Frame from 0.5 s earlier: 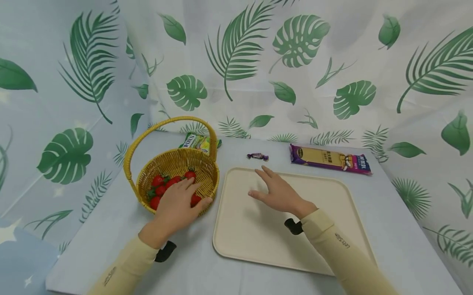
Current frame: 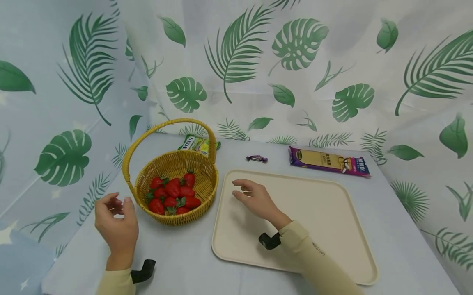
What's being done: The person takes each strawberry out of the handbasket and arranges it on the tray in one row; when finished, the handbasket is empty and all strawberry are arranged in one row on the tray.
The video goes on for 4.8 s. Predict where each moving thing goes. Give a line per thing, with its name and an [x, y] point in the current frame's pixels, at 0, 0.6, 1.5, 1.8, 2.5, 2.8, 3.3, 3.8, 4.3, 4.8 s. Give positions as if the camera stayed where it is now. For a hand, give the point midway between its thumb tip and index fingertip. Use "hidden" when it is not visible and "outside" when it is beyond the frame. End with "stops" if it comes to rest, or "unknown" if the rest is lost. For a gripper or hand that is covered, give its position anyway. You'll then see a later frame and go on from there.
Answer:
red strawberry: [192, 202] [192, 202] [192, 202] [192, 202] [190, 202] [195, 193] [226, 181] [238, 185] [233, 190] [229, 192]
right hand: [241, 186] [210, 178] [195, 191] [194, 198] [193, 205] [197, 189] [232, 174] [245, 179] [239, 185] [237, 187]

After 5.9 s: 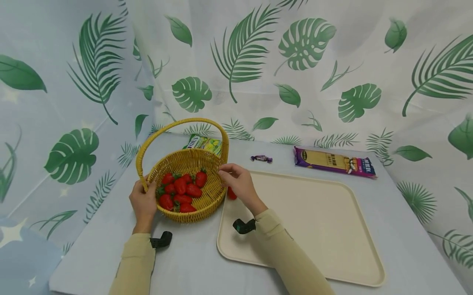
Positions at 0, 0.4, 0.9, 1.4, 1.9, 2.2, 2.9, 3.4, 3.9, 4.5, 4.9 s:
red strawberry: [187, 208] [187, 208] [187, 208] [186, 208] [188, 207] [187, 204] [192, 187] [209, 186] [229, 182] [252, 183] [252, 188]
right hand: [228, 170] [198, 181] [193, 201] [194, 209] [194, 210] [193, 207] [197, 186] [215, 184] [235, 179] [258, 177] [258, 182]

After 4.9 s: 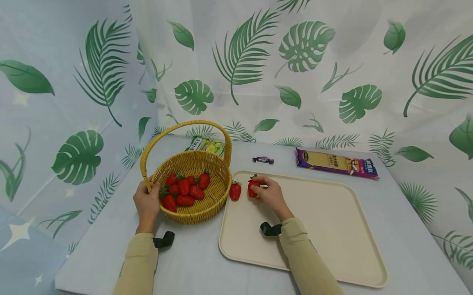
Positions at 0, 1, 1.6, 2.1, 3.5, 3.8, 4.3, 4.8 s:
red strawberry: [184, 187] [184, 187] [184, 187] [184, 187] [184, 187] [183, 189] [177, 195] [178, 197]
right hand: [260, 183] [255, 188] [260, 182] [243, 174] [195, 180] [191, 186] [186, 197] [185, 197]

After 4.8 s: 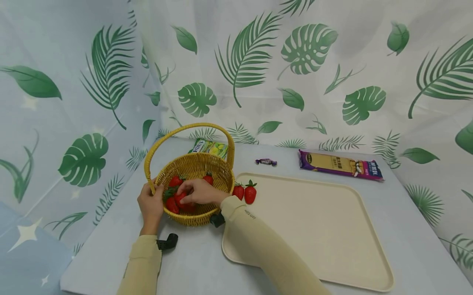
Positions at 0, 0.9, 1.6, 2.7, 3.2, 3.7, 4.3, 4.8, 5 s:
red strawberry: [181, 198] [192, 192] [217, 190] [257, 189] [268, 190] [265, 193] [264, 195] stops
right hand: [188, 198] [199, 191] [222, 187] [263, 184] [274, 184] [272, 188] stops

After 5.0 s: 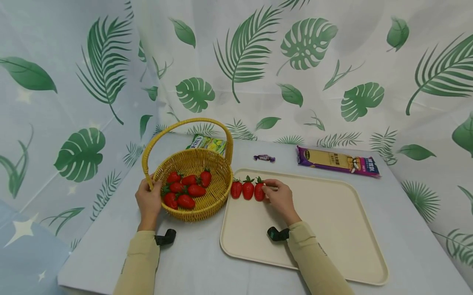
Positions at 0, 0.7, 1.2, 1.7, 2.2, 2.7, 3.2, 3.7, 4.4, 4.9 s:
red strawberry: [186, 202] [186, 202] [186, 202] [186, 202] [186, 202] [184, 205] [185, 206] [187, 200] [211, 187] [232, 185]
right hand: [271, 184] [250, 171] [209, 178] [193, 187] [190, 197] [191, 205] [192, 208] [192, 200] [217, 183] [238, 179]

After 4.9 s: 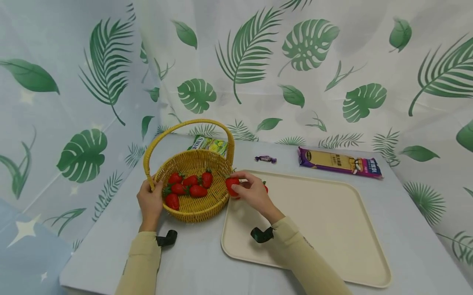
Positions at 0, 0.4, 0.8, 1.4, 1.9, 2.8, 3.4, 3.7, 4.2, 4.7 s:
red strawberry: [233, 186] [250, 187] [266, 188] [280, 192] [280, 195] [275, 194] stops
right hand: [239, 180] [258, 181] [274, 181] [287, 186] [287, 189] [283, 190] [287, 188] [292, 184] [256, 177] [215, 181]

